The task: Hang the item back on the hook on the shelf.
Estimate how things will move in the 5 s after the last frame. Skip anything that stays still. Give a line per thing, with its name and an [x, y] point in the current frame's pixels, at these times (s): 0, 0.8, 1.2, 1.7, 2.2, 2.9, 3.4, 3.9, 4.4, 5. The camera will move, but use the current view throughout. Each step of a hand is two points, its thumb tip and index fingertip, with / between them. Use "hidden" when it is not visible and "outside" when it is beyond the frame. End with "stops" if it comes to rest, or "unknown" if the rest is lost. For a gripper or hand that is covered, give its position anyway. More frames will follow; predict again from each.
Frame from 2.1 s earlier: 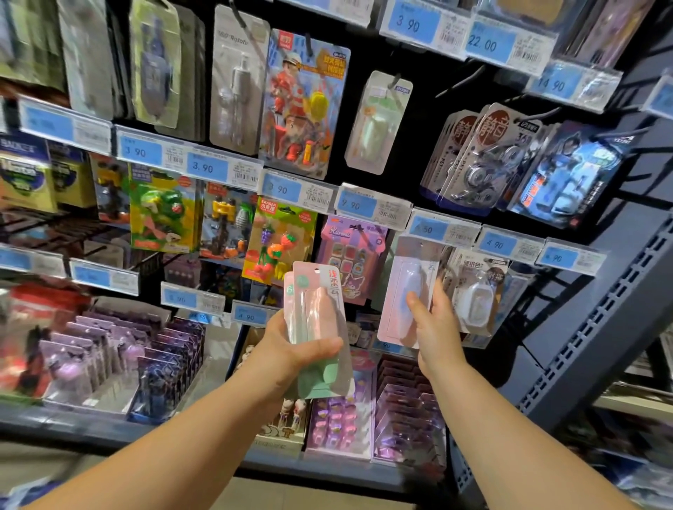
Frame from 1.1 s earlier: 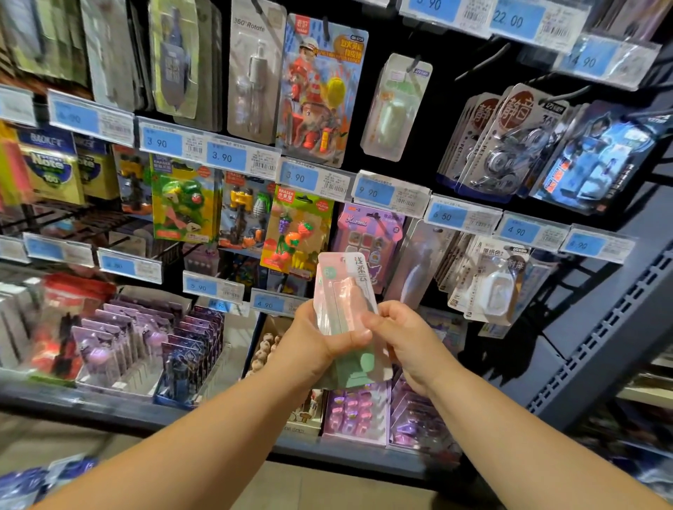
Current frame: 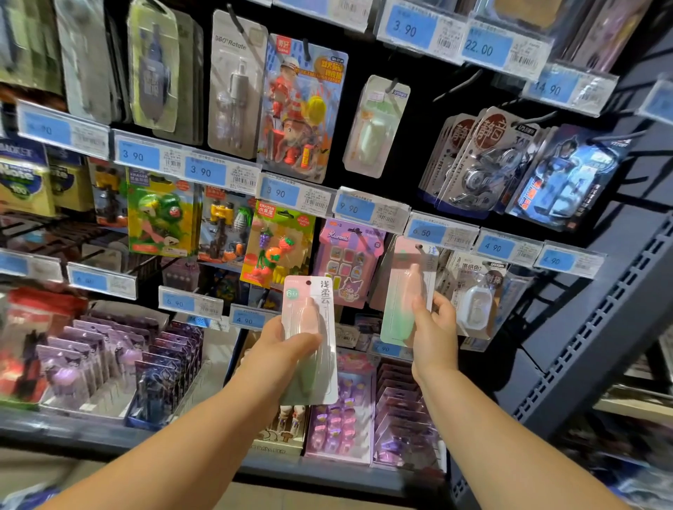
pink and green correction tape pack: [409, 291] [432, 280] [432, 280] hidden hidden hidden hidden hidden hidden hidden
pink and green correction tape pack: [309, 340] [340, 345] [392, 318] [410, 298] [403, 287] stops
left hand: [316, 339]/[308, 319] [346, 348]/[342, 323] [396, 327]/[389, 314] [412, 302]/[394, 285] [400, 298]/[384, 274] [136, 495]/[139, 479] outside outside outside outside
right hand: [417, 293]/[425, 289] [350, 349]/[349, 350] [403, 328]/[403, 316] [421, 305]/[430, 295] [412, 295]/[425, 291] [208, 395]/[214, 399] outside outside outside outside

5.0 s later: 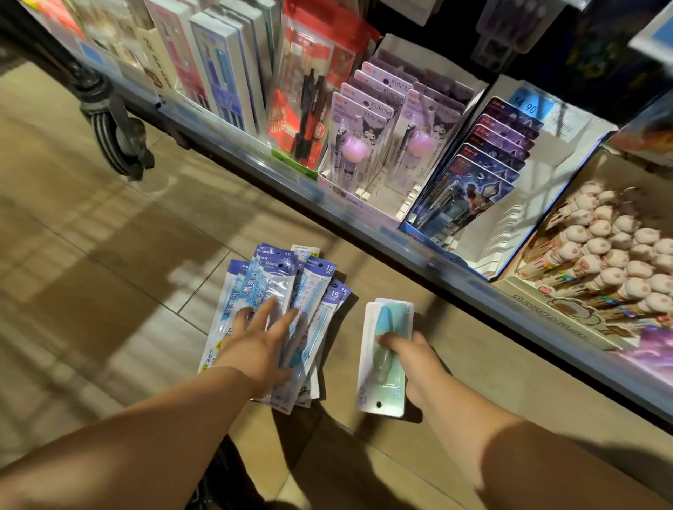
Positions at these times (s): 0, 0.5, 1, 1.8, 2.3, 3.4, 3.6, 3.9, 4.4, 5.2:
green and blue correction tape pack: [386, 358] [351, 338] [434, 306] hidden hidden hidden hidden hidden hidden hidden
lavender and pink correction tape pack: [367, 347] [367, 276] [396, 292] outside outside outside hidden hidden outside outside
left hand: [295, 369]/[294, 303] [313, 291]/[305, 291] [412, 242]/[414, 251] outside outside unknown
right hand: [373, 338]/[387, 328] [342, 322]/[350, 302] [418, 277]/[425, 259] outside unknown

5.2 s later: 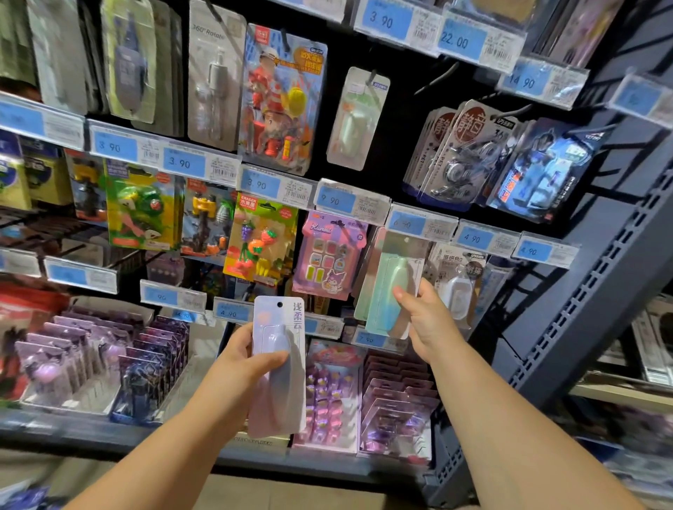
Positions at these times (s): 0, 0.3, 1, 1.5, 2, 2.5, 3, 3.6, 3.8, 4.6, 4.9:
lavender and pink correction tape pack: [278, 366] [276, 363] [321, 333] [383, 296] [392, 287] [389, 279] [382, 285] stops
left hand: [287, 356]/[281, 328] [286, 355]/[280, 327] [329, 322]/[321, 295] [384, 293]/[372, 269] [396, 277]/[375, 247] [376, 280]/[363, 257] [232, 349]/[232, 343] outside outside outside outside
right hand: [392, 288]/[393, 276] [387, 282]/[402, 277] [343, 306]/[342, 325] [385, 301]/[381, 297] [398, 285]/[399, 280] [392, 285]/[403, 290] [268, 296]/[278, 298] outside outside outside outside

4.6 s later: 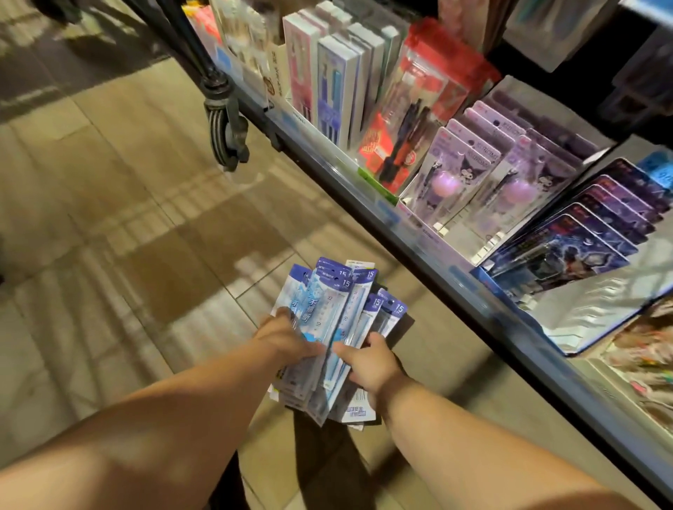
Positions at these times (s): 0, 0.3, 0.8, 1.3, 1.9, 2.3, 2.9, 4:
blue 15 cm ruler pack: hidden hidden [362, 321] [423, 303] hidden hidden hidden hidden
blue 15 cm ruler pack: hidden hidden [324, 318] [361, 301] outside hidden hidden hidden
left hand: [326, 345]/[291, 317] [323, 344]/[295, 318] [323, 328]/[306, 317] [386, 317]/[390, 301] unknown
right hand: [323, 345]/[343, 340] [320, 340]/[332, 337] [354, 341]/[355, 325] [401, 305]/[405, 295] unknown

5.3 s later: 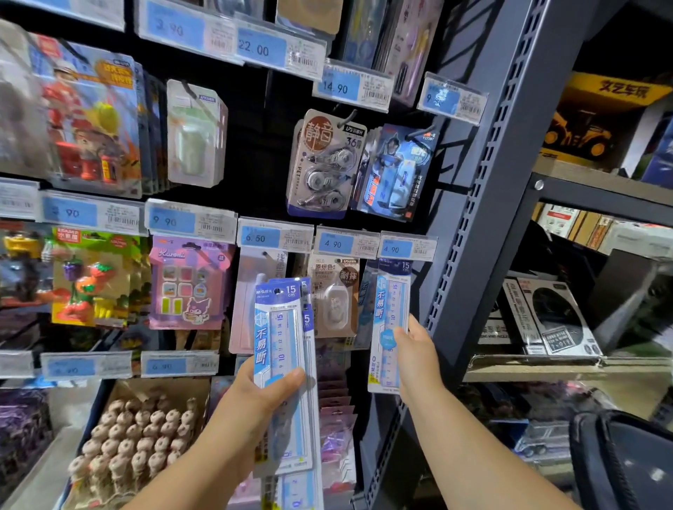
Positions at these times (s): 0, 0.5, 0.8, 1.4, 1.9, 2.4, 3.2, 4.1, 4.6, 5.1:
blue 15 cm ruler pack: [390, 326] [369, 302] [369, 302] [369, 302] [369, 302] [369, 302] [369, 302] hidden hidden hidden
blue 15 cm ruler pack: [282, 373] [279, 375] [283, 376] [295, 380] [329, 373] [324, 365] [339, 364] [383, 347] [391, 330] [370, 309]
blue 15 cm ruler pack: hidden hidden hidden hidden hidden [343, 496] [330, 493] [316, 406] [326, 396] [315, 384]
blue 15 cm ruler pack: hidden hidden hidden hidden [297, 348] [286, 366] [299, 364] [280, 361] [293, 354] [279, 348]
left hand: [303, 370]/[289, 353] [302, 369]/[290, 355] [313, 370]/[301, 352] [289, 375]/[322, 371] [317, 373]/[357, 380] [345, 443]/[350, 388] [332, 475]/[354, 404] [320, 464]/[334, 394] [332, 450]/[338, 387] [323, 435]/[326, 379]
right hand: [397, 328]/[391, 307] [383, 320]/[399, 309] [301, 360]/[305, 372] [295, 398]/[324, 384] [320, 393]/[357, 356] [324, 374]/[349, 354] [317, 371]/[351, 350] [389, 352]/[382, 336] [397, 338]/[399, 319] [373, 328]/[392, 325]

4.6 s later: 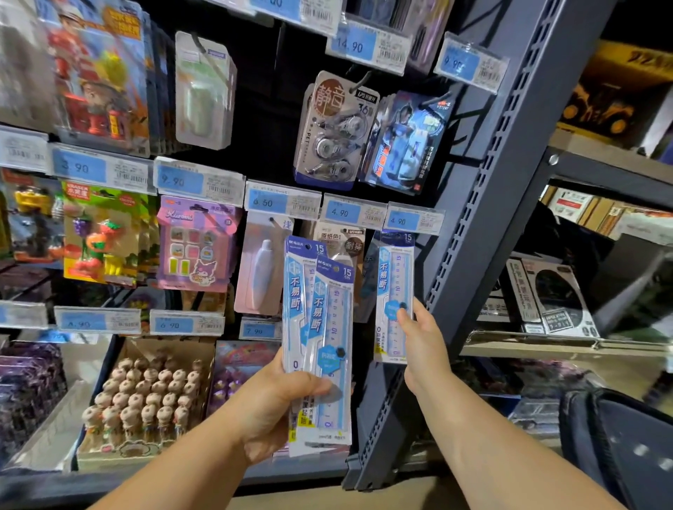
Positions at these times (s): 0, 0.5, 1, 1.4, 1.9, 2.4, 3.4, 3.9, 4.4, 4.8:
blue 15 cm ruler pack: [394, 298] [374, 277] [374, 277] hidden hidden hidden hidden hidden hidden hidden
blue 15 cm ruler pack: [329, 352] [318, 342] [336, 330] [383, 313] [386, 296] [377, 269] hidden hidden hidden hidden
blue 15 cm ruler pack: [299, 310] [273, 298] [269, 315] [297, 318] [300, 311] [284, 308] [391, 297] [378, 290] [363, 263] [363, 263]
blue 15 cm ruler pack: hidden hidden hidden [307, 423] [300, 423] [298, 419] [300, 357] [296, 351] [302, 350] [322, 347]
blue 15 cm ruler pack: hidden hidden hidden hidden hidden hidden [299, 254] [297, 250] [294, 247] [286, 307]
left hand: [333, 403]/[339, 349] [324, 391]/[328, 342] [323, 362]/[326, 332] [301, 335]/[316, 333] [278, 319]/[304, 323] [290, 320]/[313, 330] [281, 317]/[300, 337] [269, 313]/[300, 330] [291, 322]/[326, 340] [309, 340]/[324, 329]
right hand: [399, 308]/[402, 291] [376, 298]/[395, 296] [336, 322]/[327, 310] [390, 302]/[385, 288] [397, 283]/[397, 275] [314, 307]/[317, 319] [401, 299]/[398, 284] [389, 291]/[408, 289] [302, 326]/[315, 323] [319, 322]/[331, 316]

